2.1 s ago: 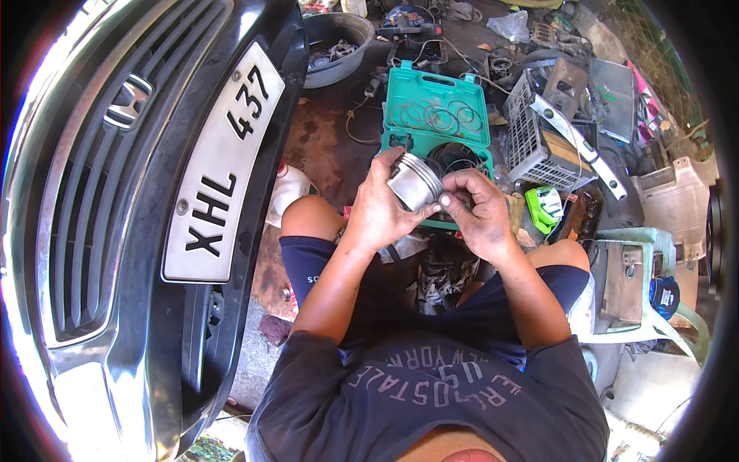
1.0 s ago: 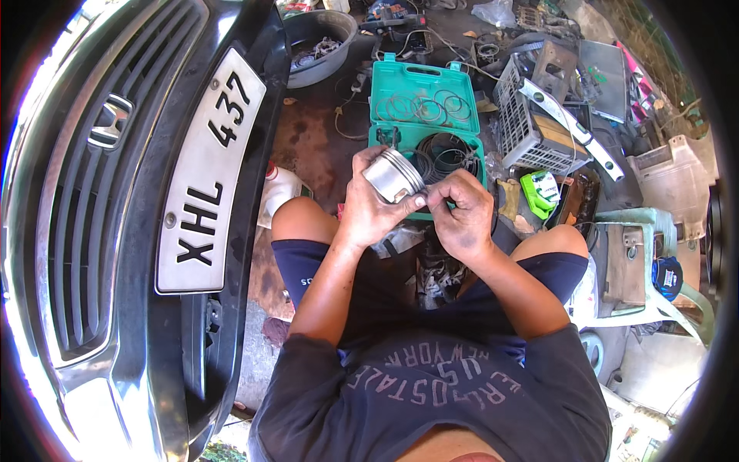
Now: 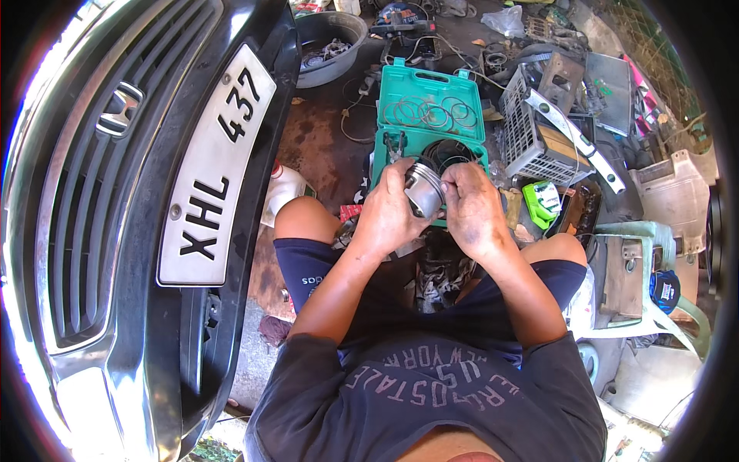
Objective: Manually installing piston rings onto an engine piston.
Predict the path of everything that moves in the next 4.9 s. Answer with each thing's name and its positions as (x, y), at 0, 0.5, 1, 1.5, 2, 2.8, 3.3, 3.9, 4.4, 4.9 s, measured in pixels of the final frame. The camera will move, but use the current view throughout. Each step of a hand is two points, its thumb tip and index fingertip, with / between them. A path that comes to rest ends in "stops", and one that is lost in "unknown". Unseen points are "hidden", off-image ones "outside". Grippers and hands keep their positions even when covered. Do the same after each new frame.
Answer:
silver engine piston with connecting rod: (424, 189) (416, 185) (413, 183) (397, 180) (399, 177) (394, 169) (399, 170) (401, 174) (402, 175) (414, 184)
left hand: (435, 213)/(406, 160) (433, 210)/(398, 156) (432, 211)/(396, 155) (408, 182)/(409, 171) (411, 176)/(415, 174) (415, 177)/(398, 163) (426, 184)/(393, 155) (430, 191)/(392, 156) (431, 193)/(391, 156) (434, 209)/(400, 157)
right hand: (449, 186)/(449, 181) (447, 192)/(449, 183) (445, 193)/(447, 183) (431, 203)/(433, 193) (433, 195)/(437, 191) (430, 193)/(433, 183) (434, 189)/(438, 183) (435, 196)/(437, 190) (433, 198)/(436, 192) (445, 192)/(440, 177)

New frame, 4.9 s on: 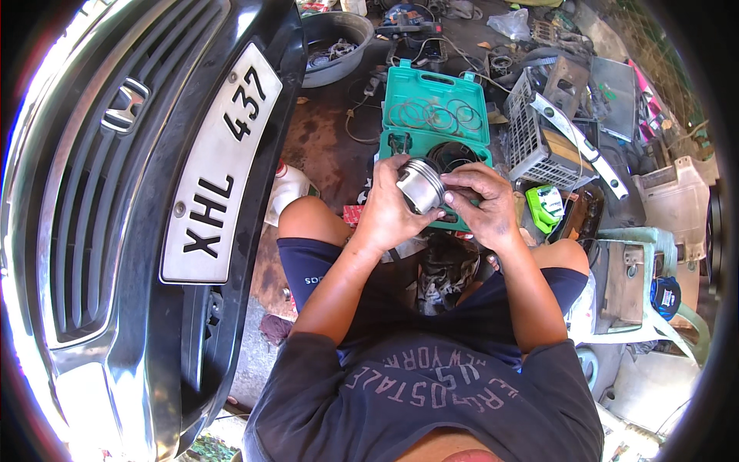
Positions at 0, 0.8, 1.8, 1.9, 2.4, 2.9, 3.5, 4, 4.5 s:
silver engine piston with connecting rod: (419, 186) (425, 191) (437, 205) (437, 205) (435, 203) (422, 198) (427, 198) (425, 198) (423, 193)
left hand: (438, 212)/(405, 159) (437, 210)/(412, 162) (437, 229)/(425, 175) (436, 229)/(425, 176) (440, 233)/(426, 172) (436, 210)/(443, 181) (408, 170)/(439, 190) (396, 168)/(439, 189) (400, 162)/(441, 189)
right hand: (449, 195)/(445, 180) (452, 195)/(449, 183) (451, 225)/(450, 186) (451, 226)/(450, 188) (450, 236)/(449, 184) (443, 235)/(436, 166) (441, 227)/(438, 166) (435, 227)/(437, 168) (444, 215)/(438, 176)

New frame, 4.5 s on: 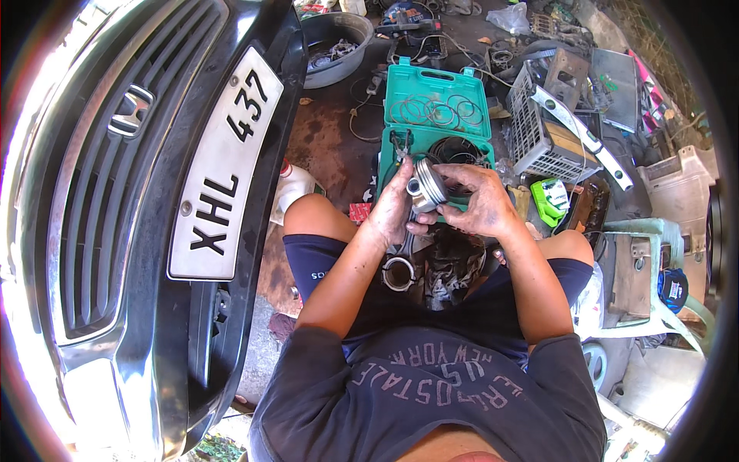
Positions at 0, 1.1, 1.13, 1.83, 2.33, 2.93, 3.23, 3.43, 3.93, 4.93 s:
silver engine piston with connecting rod: (425, 187) (409, 182) (409, 182) (411, 184) (412, 185) (412, 183) (411, 181) (425, 188) (434, 196) (436, 196)
left hand: (401, 157)/(442, 183) (378, 157)/(434, 175) (378, 157)/(434, 175) (387, 165)/(433, 177) (389, 165)/(437, 181) (389, 162)/(436, 177) (387, 157)/(438, 168) (386, 157)/(431, 161) (407, 163)/(432, 164) (413, 167)/(427, 168)
right hand: (446, 208)/(439, 169) (423, 209)/(432, 171) (423, 210)/(433, 170) (418, 208)/(439, 170) (443, 178)/(442, 171) (430, 201)/(433, 163) (427, 205)/(431, 160) (423, 223)/(433, 157) (438, 221)/(431, 167) (439, 227)/(441, 169)

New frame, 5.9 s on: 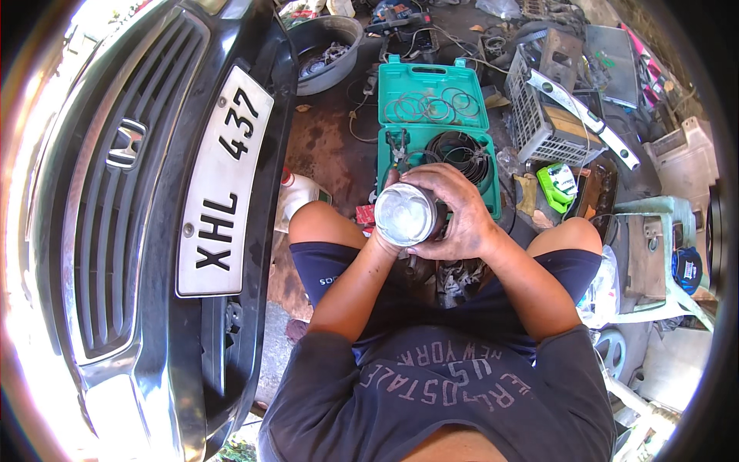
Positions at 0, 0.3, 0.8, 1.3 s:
silver engine piston with connecting rod: (408, 215) (411, 216) (430, 214) (414, 205)
left hand: (384, 171)/(417, 174) (390, 172)/(420, 176) (394, 175)/(437, 187) (372, 197)/(435, 181)
right hand: (419, 242)/(412, 180) (421, 244)/(417, 186) (440, 237)/(432, 180) (453, 110)/(448, 97)

